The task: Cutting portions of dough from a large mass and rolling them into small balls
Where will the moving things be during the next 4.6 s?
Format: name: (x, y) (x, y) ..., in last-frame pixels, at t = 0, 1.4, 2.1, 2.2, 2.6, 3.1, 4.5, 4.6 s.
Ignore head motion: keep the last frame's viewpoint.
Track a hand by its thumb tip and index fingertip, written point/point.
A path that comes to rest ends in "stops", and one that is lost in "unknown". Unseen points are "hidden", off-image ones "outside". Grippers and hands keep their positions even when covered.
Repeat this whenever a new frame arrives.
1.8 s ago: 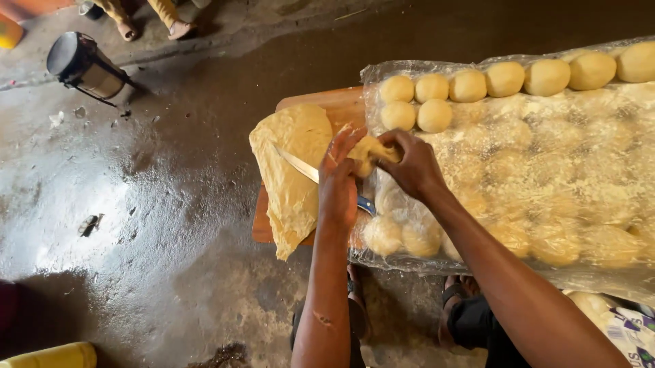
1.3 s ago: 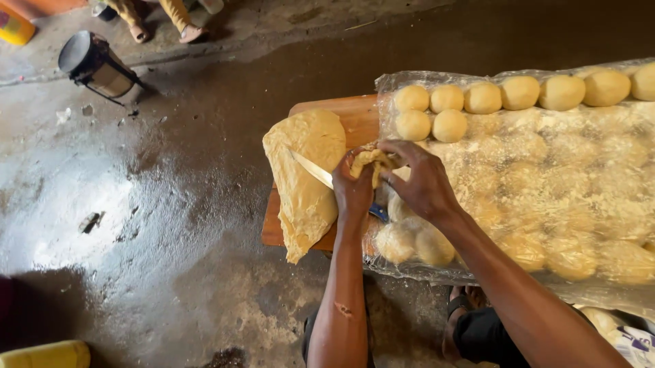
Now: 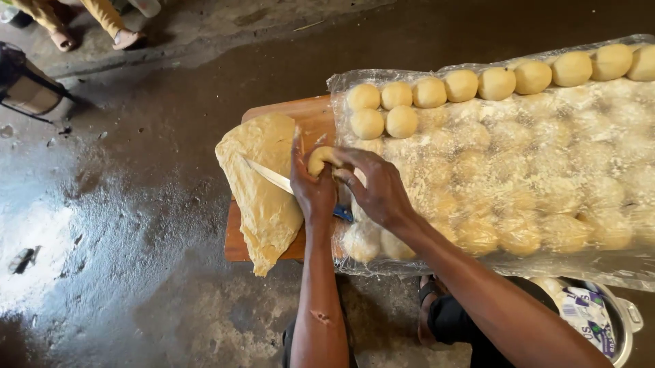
small dough ball: (324, 159) (360, 160) (352, 160) (339, 158) (361, 157) (362, 154) (270, 163) (268, 163)
left hand: (331, 165)/(304, 134) (363, 167)/(348, 144) (366, 159)/(345, 144) (350, 160)/(329, 140) (367, 157)/(352, 143) (368, 156)/(355, 135) (271, 157)/(264, 148) (276, 154)/(268, 148)
right hand: (343, 172)/(337, 152) (364, 164)/(368, 147) (360, 165)/(365, 147) (357, 168)/(355, 153) (365, 165)/(368, 147) (369, 160)/(372, 145) (296, 237)/(300, 230) (301, 219)/(300, 207)

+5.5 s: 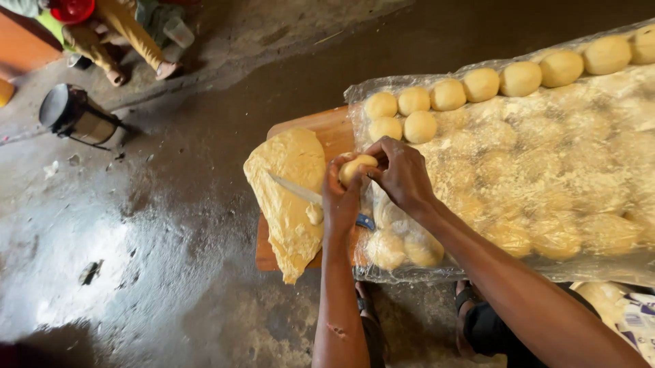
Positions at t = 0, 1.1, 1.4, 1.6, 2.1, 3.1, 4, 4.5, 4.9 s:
small dough ball: (357, 169) (332, 167) (298, 167) (291, 169) (349, 166) (375, 164) (378, 157) (364, 166) (404, 135)
left hand: (367, 168)/(359, 157) (341, 168)/(324, 152) (304, 165)/(292, 157) (299, 169)/(287, 160) (345, 164)/(341, 149) (376, 168)/(369, 149) (380, 159)/(373, 141) (334, 153)/(358, 144) (352, 150)/(359, 137)
right hand: (361, 170)/(367, 156) (360, 175)/(360, 165) (351, 197)/(340, 185) (336, 219)/(320, 197) (366, 151)/(370, 145) (381, 174)/(384, 154) (390, 165)/(395, 146) (365, 179)/(376, 147) (399, 156)/(409, 126)

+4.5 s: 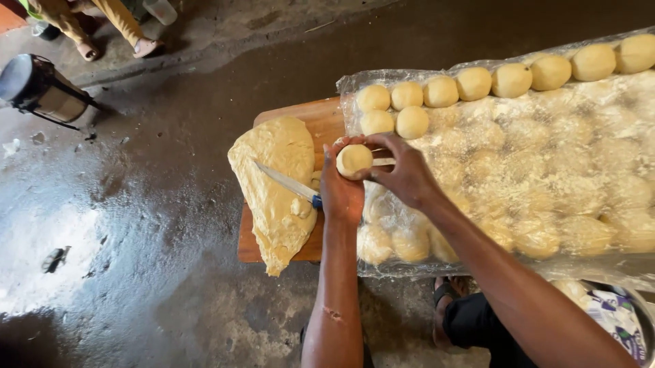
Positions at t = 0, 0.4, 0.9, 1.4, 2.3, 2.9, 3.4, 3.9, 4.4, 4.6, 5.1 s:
blue-handled knife: (304, 191) (304, 191) (304, 191) (304, 191) (301, 190) (302, 269) (285, 238) (285, 267) (317, 151) stops
small dough ball: (354, 160) (395, 130) (444, 119) stops
small dough ball: hidden hidden hidden hidden hidden hidden (266, 240) (242, 256) (298, 194) (329, 183) (353, 158)
large dough mass: (274, 189) (274, 189) (274, 189) (274, 189) (268, 172) (265, 195) (271, 185) (265, 188) stops
left hand: (324, 147)/(348, 139) (343, 144)/(349, 131) (334, 144)/(351, 139) (337, 148)/(336, 146) (295, 218)/(283, 208) (247, 261)/(232, 242) (283, 238)/(258, 232) (247, 245)/(230, 245) (301, 194)/(288, 180) (326, 185)/(318, 166) (356, 162)/(347, 149)
right hand: (355, 175)/(366, 142) (389, 151)/(400, 122) (442, 131)/(460, 107) (376, 151)/(381, 139) (320, 229)/(329, 218) (334, 294)/(332, 277) (311, 267)/(317, 247) (311, 285)/(316, 268) (311, 205)/(318, 164) (335, 198)/(328, 165) (357, 163)/(358, 146)

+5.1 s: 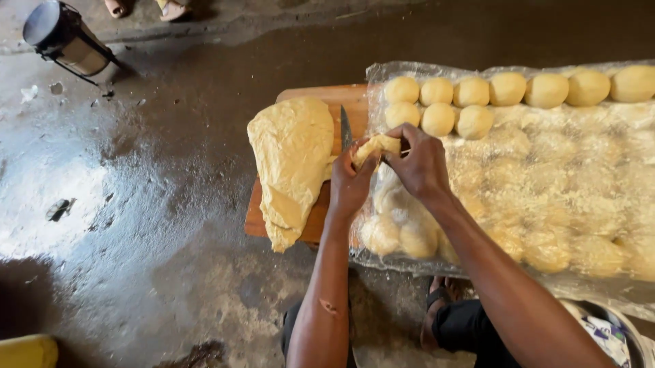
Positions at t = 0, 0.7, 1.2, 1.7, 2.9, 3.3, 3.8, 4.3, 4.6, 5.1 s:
small dough ball: (376, 149) (379, 151) (371, 162) (355, 155) (296, 145) (345, 148) (381, 154) (366, 149) (385, 149) (371, 149)
left hand: (378, 154)/(370, 139) (374, 160)/(373, 126) (376, 164)/(374, 146) (352, 157)/(351, 125) (298, 146)/(277, 133) (345, 153)/(330, 124) (384, 148)/(375, 131) (371, 152)/(371, 126) (384, 158)/(376, 128) (377, 151)/(369, 135)
right hand: (378, 155)/(382, 138) (368, 166)/(372, 143) (373, 171)/(376, 150) (350, 169)/(361, 146) (331, 213)/(341, 212) (383, 136)/(378, 123) (390, 157)/(390, 138) (375, 162)/(381, 138) (386, 154)/(391, 140) (385, 156)/(383, 136)

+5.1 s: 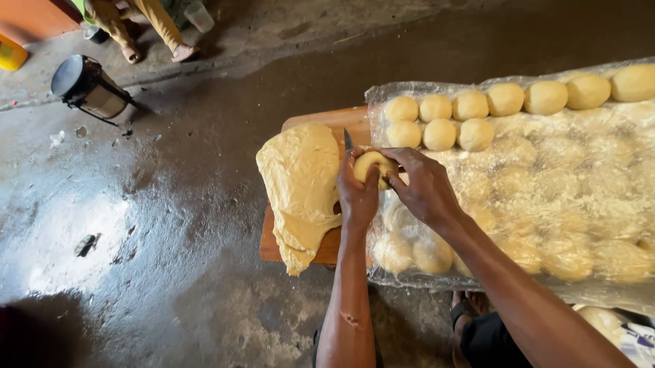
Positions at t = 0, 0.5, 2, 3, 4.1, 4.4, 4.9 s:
small dough ball: (374, 167) (384, 164) (371, 166) (390, 170) (395, 163) (408, 157) (368, 165)
left hand: (380, 168)/(371, 154) (380, 174)/(368, 145) (378, 164)/(363, 148) (397, 163)/(386, 148) (395, 164)/(383, 147) (409, 163)/(395, 135) (334, 156)/(357, 147)
right hand: (387, 173)/(384, 154) (385, 181)/(388, 162) (388, 175)/(386, 161) (405, 176)/(405, 160) (403, 179)/(409, 150) (410, 165)/(417, 149) (363, 187)/(377, 151)

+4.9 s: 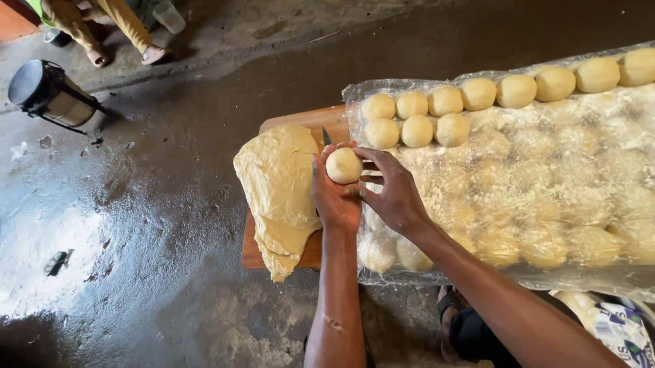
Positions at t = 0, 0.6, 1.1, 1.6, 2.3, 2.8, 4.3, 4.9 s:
blue-handled knife: (326, 138) (326, 138) (326, 138) (326, 138) (331, 180) (332, 173) (304, 258) (313, 179)
small dough ball: (344, 166) (402, 143) (485, 126) stops
small dough piece: hidden hidden hidden hidden hidden hidden (251, 278) (319, 200)
left hand: (309, 158)/(333, 148) (352, 151)/(347, 130) (341, 154)/(343, 139) (339, 152)/(352, 140) (265, 183)/(271, 182) (316, 252)/(260, 242) (247, 280)/(241, 274) (295, 179)/(310, 186)
right hand: (340, 189)/(352, 152) (391, 162)/(410, 132) (481, 135)/(506, 116) (438, 134)/(457, 114) (339, 200)/(338, 195) (333, 207)/(348, 185) (328, 278)/(329, 273) (323, 187)/(319, 213)

